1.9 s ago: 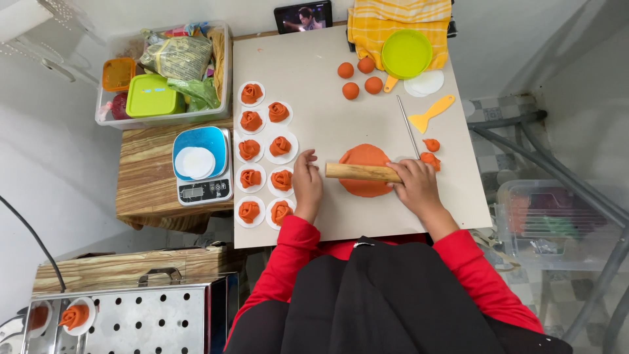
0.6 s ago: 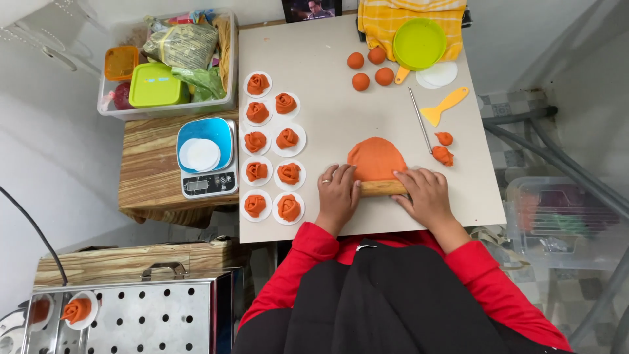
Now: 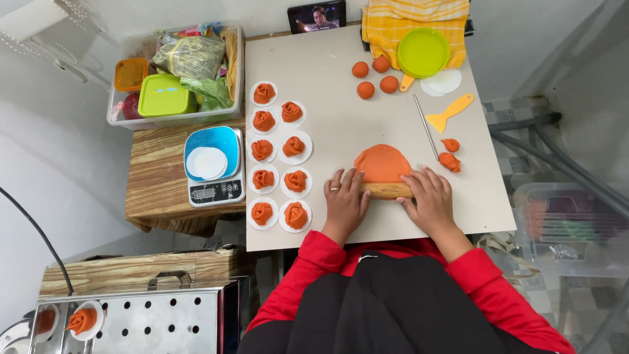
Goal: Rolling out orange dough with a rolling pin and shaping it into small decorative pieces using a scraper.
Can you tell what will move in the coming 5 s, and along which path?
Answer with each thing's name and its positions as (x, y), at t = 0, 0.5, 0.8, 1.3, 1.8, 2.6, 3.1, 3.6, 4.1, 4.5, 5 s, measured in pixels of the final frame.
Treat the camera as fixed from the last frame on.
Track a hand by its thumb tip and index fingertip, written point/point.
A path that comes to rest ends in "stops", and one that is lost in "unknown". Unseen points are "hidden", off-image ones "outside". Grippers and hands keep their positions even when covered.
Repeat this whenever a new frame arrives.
wooden rolling pin: (383, 191) (384, 170) (382, 162) (381, 163) (369, 131) (365, 126) stops
left hand: (370, 192)/(363, 173) (367, 161)/(354, 143) (361, 143)/(349, 130) (372, 191)/(352, 163) (379, 193)/(358, 166) (379, 192)/(358, 166) (378, 192)/(360, 168) (378, 192)/(361, 168) (381, 186)/(356, 161) (384, 179)/(357, 157) (365, 165)/(360, 155)
right hand: (395, 202)/(402, 177) (391, 158)/(400, 133) (390, 138)/(399, 118) (390, 172)/(387, 151) (373, 143)/(374, 124) (380, 177)/(382, 157) (379, 179)/(382, 157) (378, 179)/(382, 157) (379, 179)/(387, 155) (384, 177)/(387, 155) (381, 151)/(381, 142)

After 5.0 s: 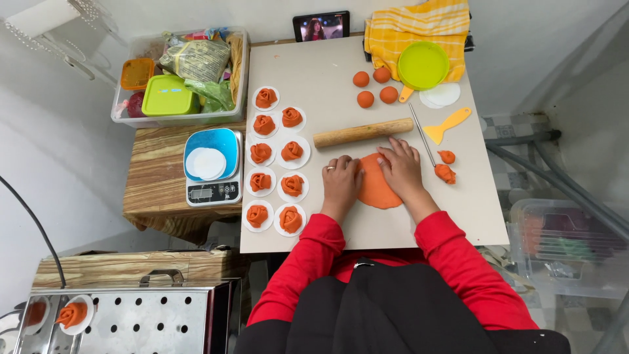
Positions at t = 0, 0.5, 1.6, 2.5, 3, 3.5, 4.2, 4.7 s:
left hand: (362, 172)/(357, 162) (360, 170)/(357, 159) (366, 175)/(360, 167) (359, 169)/(363, 161) (356, 168)/(360, 159) (380, 189)/(379, 166) (381, 202)/(375, 175) (383, 207)/(375, 180)
right hand: (378, 160)/(379, 151) (376, 160)/(380, 159) (387, 166)/(387, 168) (389, 155)/(388, 154) (391, 157)/(389, 155) (384, 177)/(382, 159) (378, 184)/(389, 164) (381, 197)/(395, 171)

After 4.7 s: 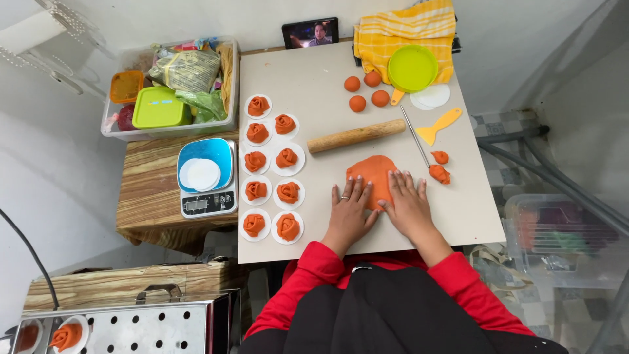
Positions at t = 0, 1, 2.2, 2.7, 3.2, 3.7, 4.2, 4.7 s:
yellow plastic scraper: (437, 126) (437, 126) (443, 134) (456, 134) (462, 139) (410, 174) (393, 185) (393, 183)
left hand: (381, 210)/(371, 184) (378, 209)/(368, 184) (408, 248)/(392, 205) (398, 234)/(382, 201) (390, 227)/(372, 198) (385, 222)/(370, 196) stops
right hand: (378, 200)/(390, 173) (378, 204)/(393, 171) (444, 134)/(445, 129) (456, 140)/(462, 134) (468, 143)/(481, 141) (424, 163)/(428, 157) (394, 175)/(394, 167) (391, 175)/(394, 169)

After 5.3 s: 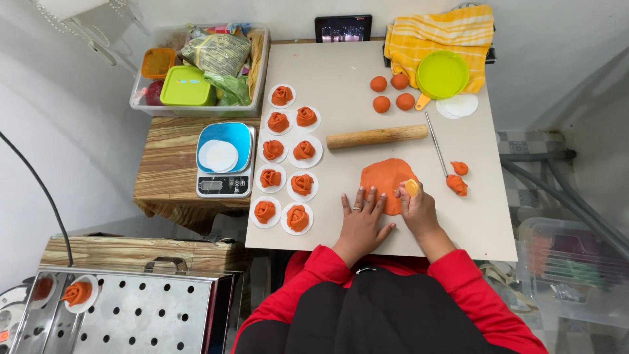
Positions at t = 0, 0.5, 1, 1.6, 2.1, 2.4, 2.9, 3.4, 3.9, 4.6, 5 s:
yellow plastic scraper: (407, 189) (418, 203) (433, 217) (433, 213) (433, 188) (419, 180) (419, 167) (411, 174) (411, 174) (412, 174) (429, 167)
left hand: (395, 224)/(384, 197) (393, 225)/(384, 197) (391, 226)/(383, 199) (377, 208)/(363, 181) stops
right hand: (402, 189)/(403, 185) (411, 203)/(413, 200) (424, 215)/(425, 212) (422, 213)/(421, 208) (423, 189)/(425, 187) (409, 183)/(417, 174) (410, 167)/(419, 160) (404, 174)/(413, 159) (407, 176)/(414, 162) (404, 175)/(410, 171) (419, 168)/(426, 164)

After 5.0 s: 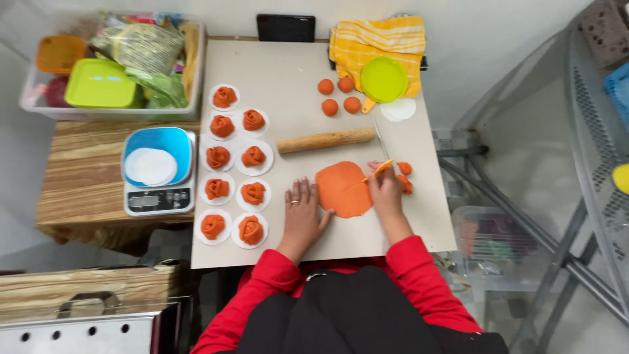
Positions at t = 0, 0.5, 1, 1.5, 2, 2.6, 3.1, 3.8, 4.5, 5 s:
yellow plastic scraper: (378, 170) (356, 164) (348, 167) (346, 166) (341, 154) (350, 164) (374, 191) (369, 188) (374, 181) (374, 181)
right hand: (369, 172)/(375, 168) (347, 166)/(349, 149) (338, 172)/(337, 155) (337, 174)/(336, 159) (334, 164)/(332, 151) (341, 167)/(340, 151) (367, 188)/(369, 177) (362, 186)/(361, 174) (366, 182)/(368, 167) (368, 183)/(370, 169)

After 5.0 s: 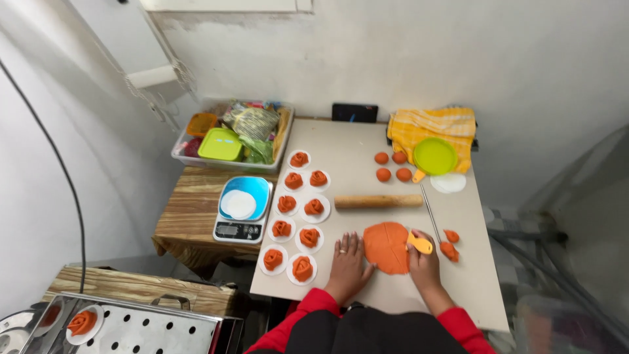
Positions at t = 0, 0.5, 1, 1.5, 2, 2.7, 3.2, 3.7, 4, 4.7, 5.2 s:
yellow plastic scraper: (418, 243) (417, 230) (382, 235) (366, 235) (406, 243) (389, 251) (375, 276) (435, 260) stops
right hand: (411, 244)/(414, 231) (407, 233)/(412, 225) (378, 240)/(378, 236) (363, 239)/(363, 238) (393, 249)/(400, 241) (380, 257)/(386, 251) (366, 284)/(368, 275) (428, 268)/(440, 250) (370, 246)/(363, 243) (362, 243)/(366, 242) (367, 248)/(369, 251)

